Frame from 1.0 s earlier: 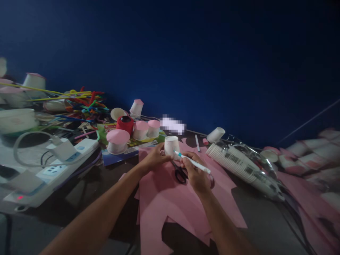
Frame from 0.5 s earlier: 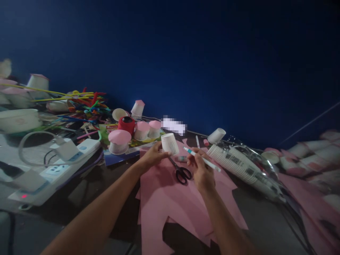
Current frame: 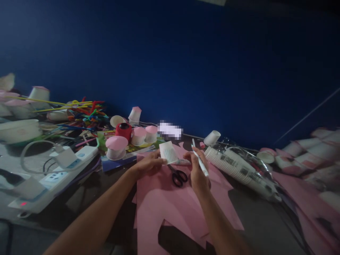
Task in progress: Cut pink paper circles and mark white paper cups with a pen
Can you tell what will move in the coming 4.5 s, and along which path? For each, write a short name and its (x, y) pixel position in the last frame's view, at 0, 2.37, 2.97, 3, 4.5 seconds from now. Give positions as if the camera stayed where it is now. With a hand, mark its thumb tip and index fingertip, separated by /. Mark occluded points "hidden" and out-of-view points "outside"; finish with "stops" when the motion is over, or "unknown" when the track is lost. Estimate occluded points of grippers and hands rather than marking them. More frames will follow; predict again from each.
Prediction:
left hand: (168, 161)/(171, 155) (167, 164)/(174, 158) (167, 161)/(171, 156) (167, 161)/(171, 156) (173, 168)/(177, 154)

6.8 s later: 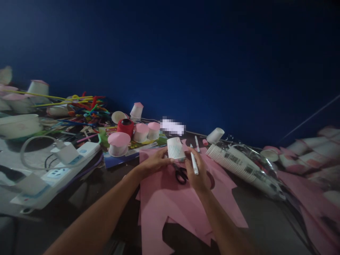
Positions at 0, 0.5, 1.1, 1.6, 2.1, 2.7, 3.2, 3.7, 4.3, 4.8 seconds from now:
white marker pen with teal band: (194, 163) (199, 160) (205, 158) (205, 158) (204, 158) (203, 159) (204, 159) (206, 158) (210, 158) (204, 158)
left hand: (176, 161)/(179, 148) (176, 159)/(178, 151) (173, 161)/(175, 154) (173, 162)/(177, 153) (173, 163)/(177, 153) (173, 162)/(177, 152) (173, 162)/(177, 152) (173, 162)/(177, 152) (173, 162)/(178, 152) (172, 158)/(176, 148)
right hand: (188, 159)/(187, 148) (192, 156)/(193, 146) (201, 154)/(195, 151) (200, 153)/(194, 157) unknown

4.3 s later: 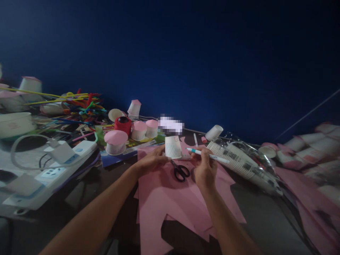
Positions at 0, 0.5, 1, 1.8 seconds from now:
white marker pen with teal band: (208, 156) (202, 156) (200, 158) (198, 159)
right hand: (204, 149)/(197, 149) (198, 151)/(193, 146) (193, 153)/(188, 151) (192, 154)/(187, 154)

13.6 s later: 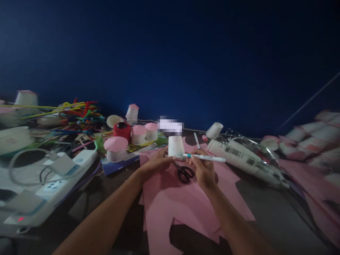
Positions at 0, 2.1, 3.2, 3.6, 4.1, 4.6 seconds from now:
right hand: (192, 155)/(191, 156) (194, 154)/(193, 157) (192, 153)/(190, 146) (195, 152)/(192, 144) (192, 153)/(189, 150) (191, 155)/(187, 155)

